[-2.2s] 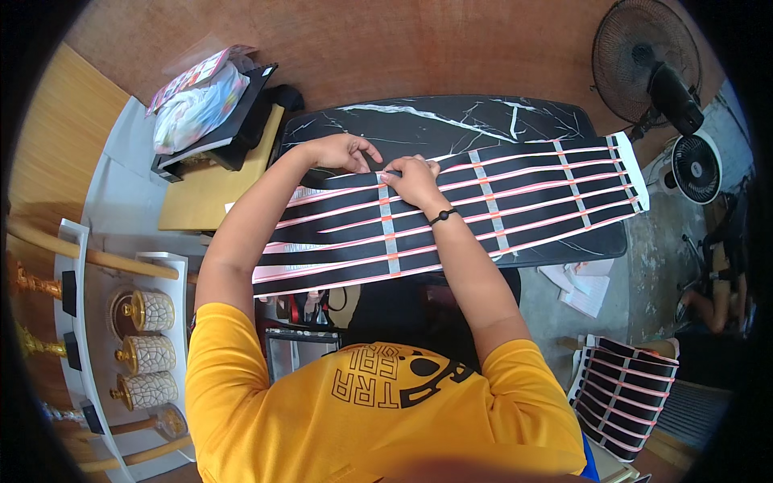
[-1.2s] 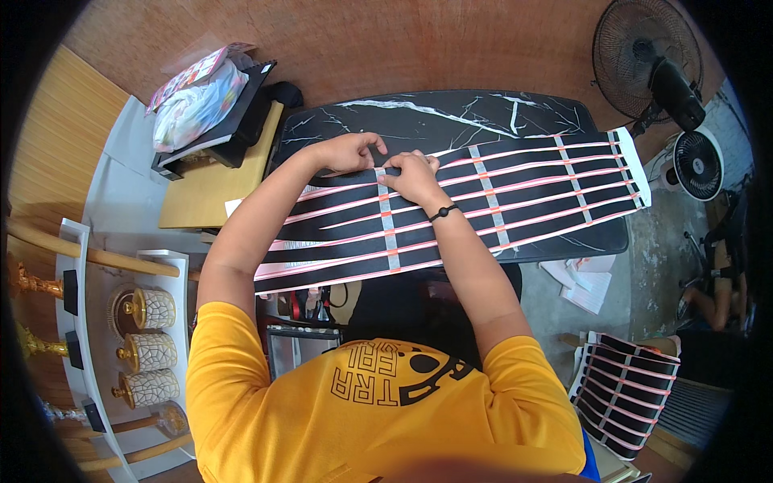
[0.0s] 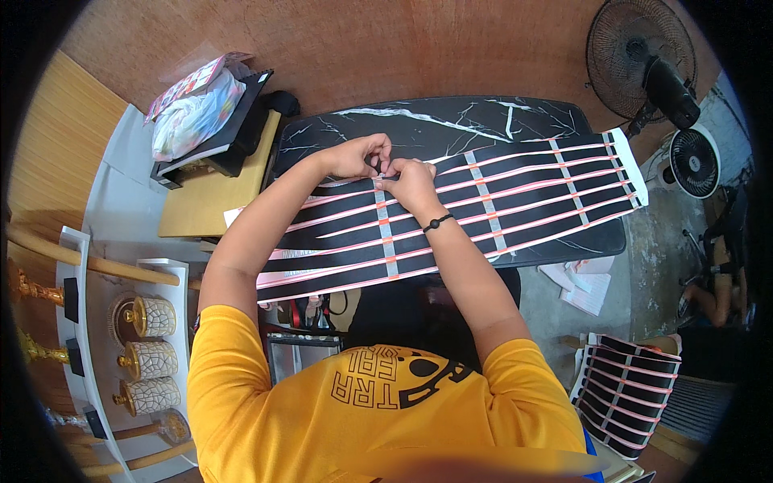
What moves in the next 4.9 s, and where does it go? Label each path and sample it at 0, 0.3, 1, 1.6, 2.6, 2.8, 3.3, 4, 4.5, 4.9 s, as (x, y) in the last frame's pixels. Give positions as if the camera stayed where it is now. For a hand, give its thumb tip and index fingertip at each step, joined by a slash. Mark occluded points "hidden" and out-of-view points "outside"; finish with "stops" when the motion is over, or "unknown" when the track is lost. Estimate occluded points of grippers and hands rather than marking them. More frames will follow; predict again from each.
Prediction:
left hand: (373, 178)/(387, 160) (374, 178)/(392, 159) (380, 179)/(391, 163) (378, 178)/(388, 165) (362, 181)/(361, 179) (356, 134)/(355, 128) (374, 184)/(374, 178) (368, 230)/(365, 228) (369, 258)/(366, 257) (359, 247)/(354, 247)
right hand: (378, 187)/(387, 177) (376, 188)/(388, 181) (376, 182)/(384, 177) (381, 189)/(385, 181) (381, 203)/(397, 198) (383, 200)/(400, 194) (395, 189)/(394, 184) (397, 175)/(397, 171) (397, 182)/(401, 182) (399, 208)/(404, 206)

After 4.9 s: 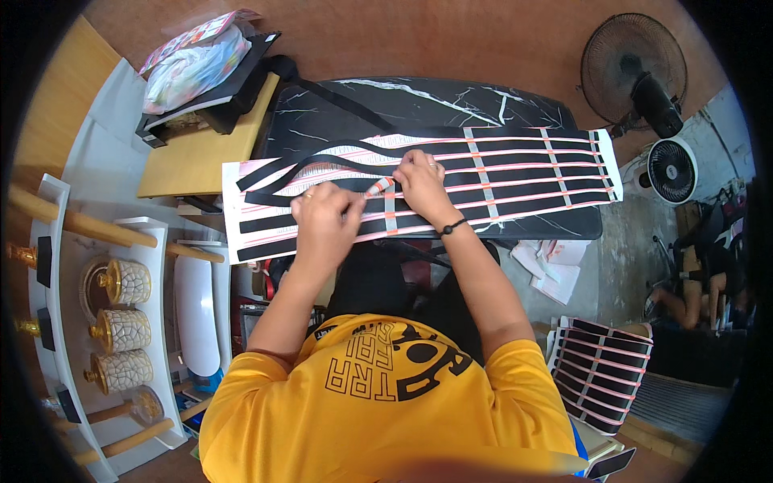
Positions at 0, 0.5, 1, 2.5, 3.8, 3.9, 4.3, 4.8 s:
long printed paper sheet with black straps: (435, 182) (430, 175) (434, 172) (396, 174) (386, 164) (387, 164) (400, 164) (413, 167)
gray tape strip with orange marks: (388, 185) (376, 195) (364, 220) (278, 321) (316, 422) (320, 434) hidden hidden
left hand: (361, 204)/(355, 204) (342, 212)/(338, 213) (334, 249)/(327, 247) (257, 326)/(252, 317) (301, 438)/(303, 441) (302, 439)/(304, 442) (239, 347)/(232, 351) (229, 196)/(222, 199)
right hand: (394, 176)/(398, 174) (398, 183)/(397, 183) (402, 176)/(400, 174) (418, 184)/(423, 182) (427, 171)/(431, 171) (427, 171)/(431, 171) (444, 172)/(445, 169) (496, 209)/(499, 195)

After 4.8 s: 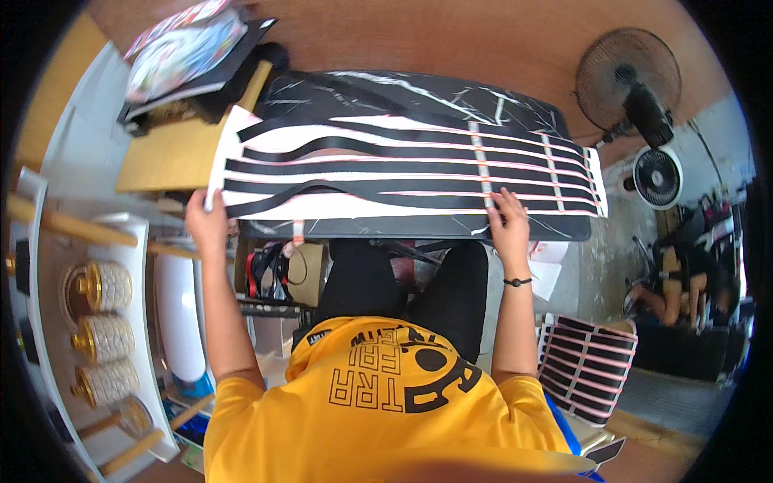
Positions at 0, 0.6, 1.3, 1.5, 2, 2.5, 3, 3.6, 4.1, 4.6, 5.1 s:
long printed paper sheet with black straps: (411, 165) (390, 176) (392, 178) (392, 179) (391, 179) (393, 179) (397, 177) (396, 175) stops
gray tape strip with orange marks: (482, 164) (482, 164) (482, 164) (482, 164) (482, 164) (482, 164) (482, 164) (482, 164) (465, 179) (455, 181) (446, 180)
left hand: (214, 191)/(207, 194) (426, 142)/(424, 119) (433, 132)/(432, 126) (432, 130)/(431, 126) (431, 130)/(429, 127) (431, 130)/(430, 127) (439, 124)/(435, 119) (443, 128)/(450, 127) (440, 132)/(448, 133) (438, 134)/(442, 133) (438, 131)/(441, 131)
right hand: (491, 210)/(494, 196) (453, 134)/(453, 126) (457, 138)/(463, 127) (458, 141)/(464, 129) (456, 142)/(462, 130) (450, 139)/(461, 128) (442, 135)/(449, 134) (441, 139)/(449, 133) (440, 139)/(451, 138) (439, 139)/(450, 138) (439, 139)/(447, 133)

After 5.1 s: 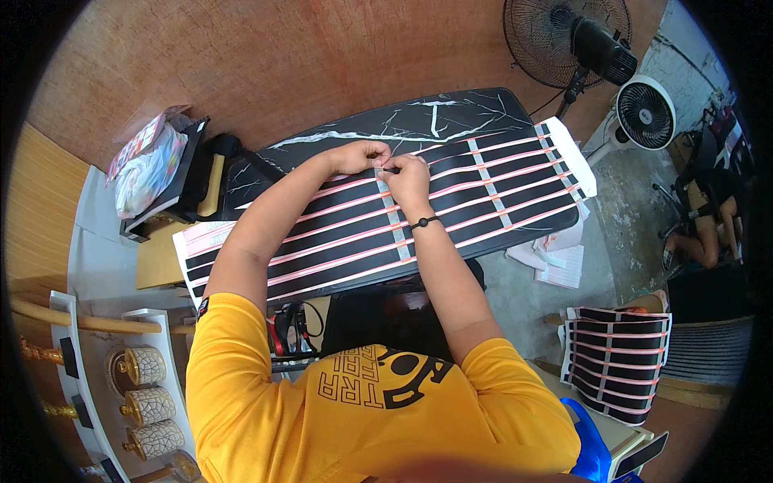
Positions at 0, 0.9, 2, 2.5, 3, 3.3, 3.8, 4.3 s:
left hand: (382, 166)/(384, 166) (368, 173)/(364, 165) (371, 172)/(373, 162) (378, 188)/(372, 186) (381, 211)/(374, 212) (361, 212)/(355, 214) (356, 231)/(349, 234) (355, 258)/(347, 262)
right hand: (382, 175)/(388, 167) (381, 187)/(393, 145) (387, 180)/(392, 144) (393, 179)/(387, 169) (389, 168)/(395, 164) (396, 177)/(396, 175) (397, 178)/(398, 179) (404, 184)/(402, 181)

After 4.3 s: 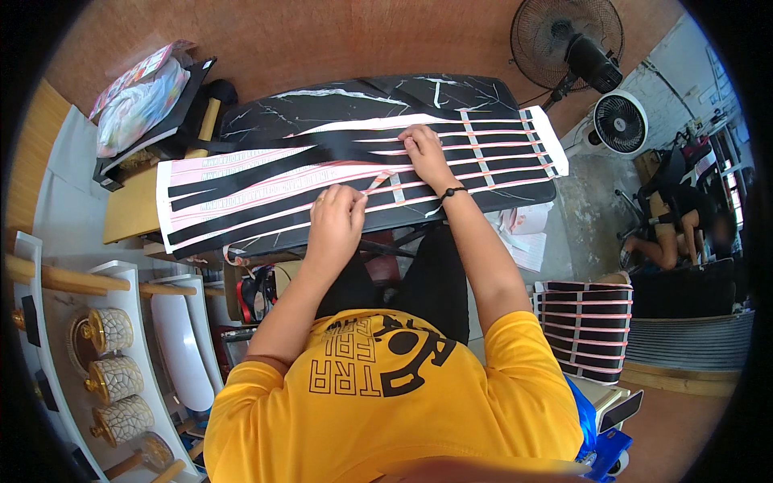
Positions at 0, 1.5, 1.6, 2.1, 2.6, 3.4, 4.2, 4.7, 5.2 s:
long printed paper sheet with black straps: (338, 176) (341, 170) (341, 169) (340, 171) (337, 174) (309, 193) (317, 190) stops
gray tape strip with orange marks: (391, 174) (375, 212) (374, 211) (387, 250) (358, 236) stops
gray tape strip with orange marks: (477, 150) (477, 150) (477, 150) (477, 150) (477, 150) (477, 150) (477, 150) (477, 150) (425, 174)
left hand: (363, 199)/(355, 202) (336, 234)/(328, 239) (337, 237)/(329, 242) (369, 315)/(373, 306) (152, 228)/(127, 229) (317, 150)/(309, 124) (407, 130)/(406, 127) (409, 128)/(408, 123) (421, 123)/(415, 123)
right hand: (403, 144)/(401, 142) (405, 184)/(405, 178) (404, 184)/(402, 179) (401, 190)/(404, 180) (407, 184)/(405, 174) (357, 201)/(354, 191) (431, 130)/(430, 123) (420, 131)/(431, 127) (419, 132)/(424, 130)

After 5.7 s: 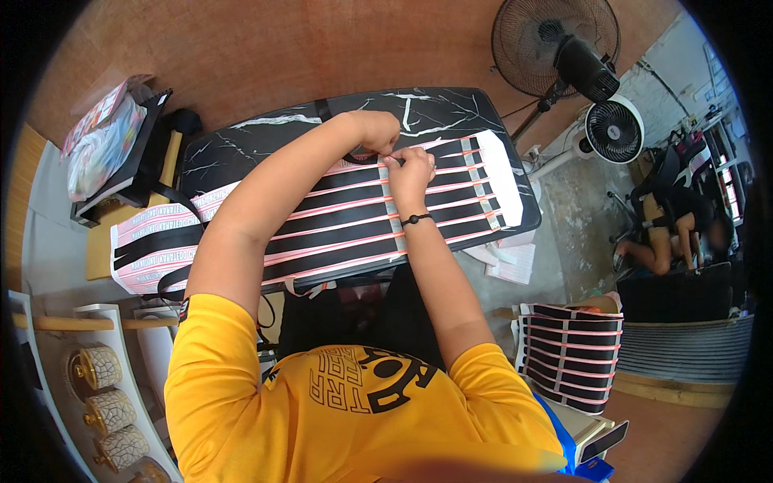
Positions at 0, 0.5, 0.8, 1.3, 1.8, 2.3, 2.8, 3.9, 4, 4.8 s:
gray tape strip with orange marks: (393, 209) (392, 209) (391, 210) (392, 208) (391, 206) (392, 207) (395, 208) (392, 217) (393, 216) (385, 229)
left hand: (385, 155)/(382, 151) (384, 155)/(380, 154) (383, 158)/(380, 152) (380, 156)/(380, 151) (373, 160)/(374, 151) (364, 128)/(383, 111) (374, 157)/(376, 156) (342, 223)/(343, 220) (340, 221)/(341, 218) (337, 257)/(338, 257)
right hand: (386, 161)/(393, 159) (385, 161)/(391, 159) (386, 162)/(392, 160) (384, 164)/(390, 162) (392, 158)/(396, 149) (386, 169)/(407, 132) (395, 165)/(394, 153) (401, 182)/(402, 178) (401, 186)/(402, 182) (401, 207)/(405, 204)

